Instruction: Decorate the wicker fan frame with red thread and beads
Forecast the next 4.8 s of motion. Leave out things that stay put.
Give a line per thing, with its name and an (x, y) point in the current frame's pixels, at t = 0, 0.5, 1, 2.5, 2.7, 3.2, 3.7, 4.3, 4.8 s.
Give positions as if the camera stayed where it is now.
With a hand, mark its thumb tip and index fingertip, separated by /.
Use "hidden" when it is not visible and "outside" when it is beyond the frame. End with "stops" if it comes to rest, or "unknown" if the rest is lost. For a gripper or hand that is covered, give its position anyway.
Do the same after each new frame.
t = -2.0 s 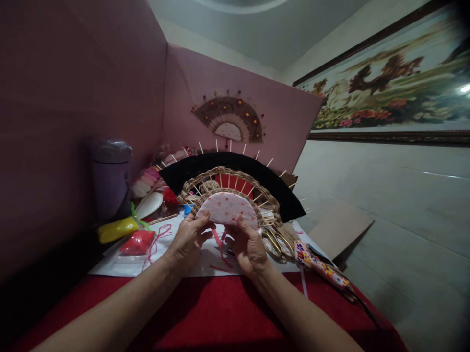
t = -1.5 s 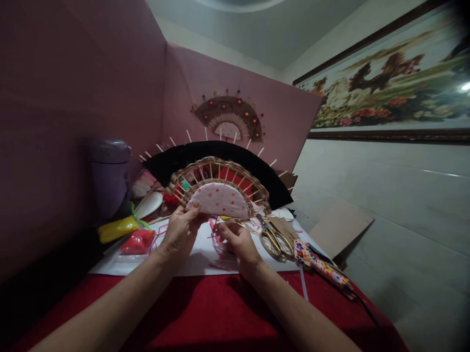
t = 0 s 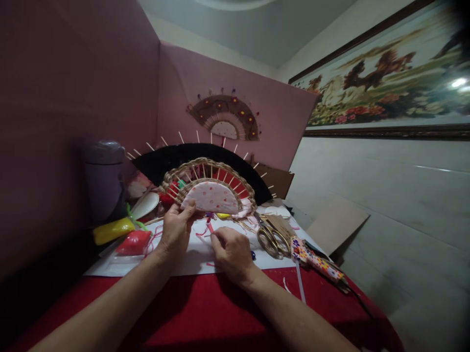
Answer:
wicker fan frame with black band: (206, 177) (187, 166) (183, 164) (177, 160) (176, 157) (154, 133) (163, 139) (203, 179) (201, 172)
small yellow clay packet: (223, 216) (223, 216) (213, 212) (181, 220) (181, 220) (181, 220) (181, 220) (188, 222) (193, 224)
left hand: (201, 200)/(195, 200) (185, 192)/(180, 186) (180, 194)/(174, 187) (173, 190)/(168, 187) (171, 188)/(162, 179) (153, 185)/(137, 175) (162, 184)/(151, 172) (192, 199)/(191, 200) (190, 194)/(191, 196)
right hand: (214, 236)/(211, 242) (221, 215)/(220, 214) (216, 213)/(219, 210) (255, 197)/(256, 200) (247, 198)/(247, 198) unknown

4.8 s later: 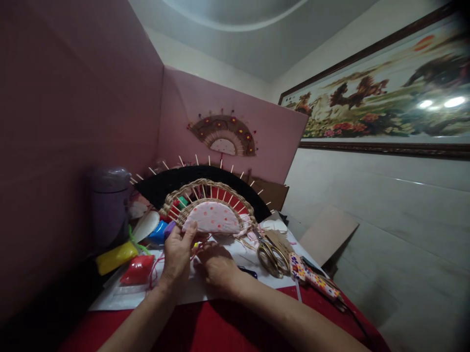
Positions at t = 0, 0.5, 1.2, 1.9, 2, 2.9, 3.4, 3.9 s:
wicker fan frame with black band: (207, 197) (207, 196) (221, 219) (221, 225) (220, 226) (225, 225) stops
small yellow clay packet: (197, 245) (160, 252) (170, 257) stops
left hand: (198, 221)/(197, 220) (196, 221)/(196, 220) (210, 246)/(210, 242) (207, 250)/(198, 245) (206, 249)/(197, 243) (170, 236)/(172, 243) (171, 232)/(171, 238) (172, 232)/(171, 242)
right hand: (196, 265)/(194, 257) (193, 293)/(185, 288) (249, 243)/(238, 244) (243, 246)/(233, 246) (241, 247)/(232, 247) (229, 252)/(223, 246) stops

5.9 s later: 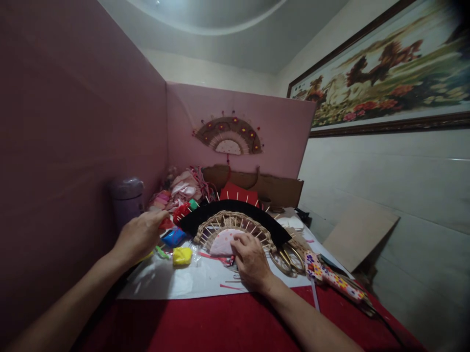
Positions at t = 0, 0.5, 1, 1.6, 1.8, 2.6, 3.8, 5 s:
red clay packet: (159, 212) (154, 206) (187, 227) (215, 234) (224, 234) (225, 240) (233, 237) (232, 244)
small yellow clay packet: (182, 256) (182, 256) (182, 256) (185, 256) (177, 259) hidden (166, 249) (166, 249)
left hand: (165, 226)/(169, 224) (151, 220)/(168, 216) (195, 232)/(191, 224) (183, 254)/(191, 253) (166, 255)/(167, 266) (199, 237)/(199, 241) (211, 220)/(206, 231) (224, 224)/(220, 234)
right hand: (238, 252)/(230, 246) (230, 243)/(222, 243) (188, 235)/(188, 229) (221, 227)/(218, 231) (229, 227)/(228, 228) (228, 233)/(229, 232) (223, 235)/(225, 229) (231, 226)/(227, 234)

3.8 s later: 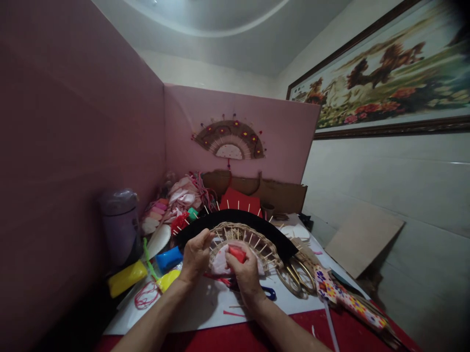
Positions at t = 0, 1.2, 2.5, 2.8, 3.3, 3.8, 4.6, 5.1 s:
red clay packet: (236, 254) (236, 263) (216, 266) stops
left hand: (213, 235)/(206, 247) (227, 240)/(222, 250) (228, 248)/(226, 259) stops
right hand: (226, 252)/(228, 245) (235, 243)/(230, 251) (231, 247)/(229, 258) (230, 247)/(227, 256) stops

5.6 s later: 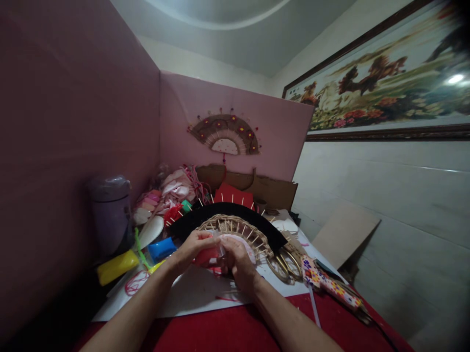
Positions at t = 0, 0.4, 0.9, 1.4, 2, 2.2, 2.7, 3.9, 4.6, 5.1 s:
red clay packet: (208, 254) (208, 254) (209, 254) (207, 251) (209, 254) (210, 245) (218, 235) (216, 234) (225, 233) (225, 236)
left hand: (221, 239)/(218, 249) (221, 242)/(215, 251) (222, 240)/(216, 251) (221, 236)/(216, 248) (220, 233)/(213, 250) (217, 226)/(213, 239) (229, 236)/(219, 250) (221, 236)/(216, 248) (226, 234)/(220, 239) (224, 235)/(220, 240)
right hand: (222, 239)/(221, 249) (222, 241)/(221, 248) (222, 240)/(221, 248) (221, 238)/(220, 245) (220, 248)/(220, 248) (224, 236)/(225, 240) (230, 236)/(225, 240) (224, 241)/(217, 241) (224, 236)/(220, 238) (222, 236)/(219, 239)

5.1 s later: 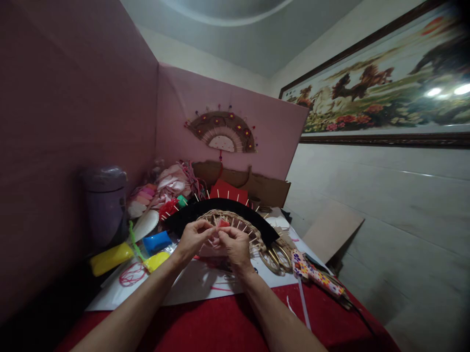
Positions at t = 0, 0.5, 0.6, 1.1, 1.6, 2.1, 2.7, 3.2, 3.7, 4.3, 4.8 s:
red clay packet: (221, 229) (220, 228) (220, 228) (219, 228) (218, 228) (219, 227) (218, 226) (213, 228) (211, 227) (209, 231) (205, 230)
left hand: (220, 228)/(216, 234) (220, 226)/(217, 235) (221, 227)/(217, 235) (221, 228)/(217, 235) (219, 227)/(215, 235) (220, 233)/(218, 237) (216, 230)/(213, 239) (216, 232)/(214, 241) (219, 235)/(214, 244) (216, 225)/(211, 224) (213, 222)/(208, 223)

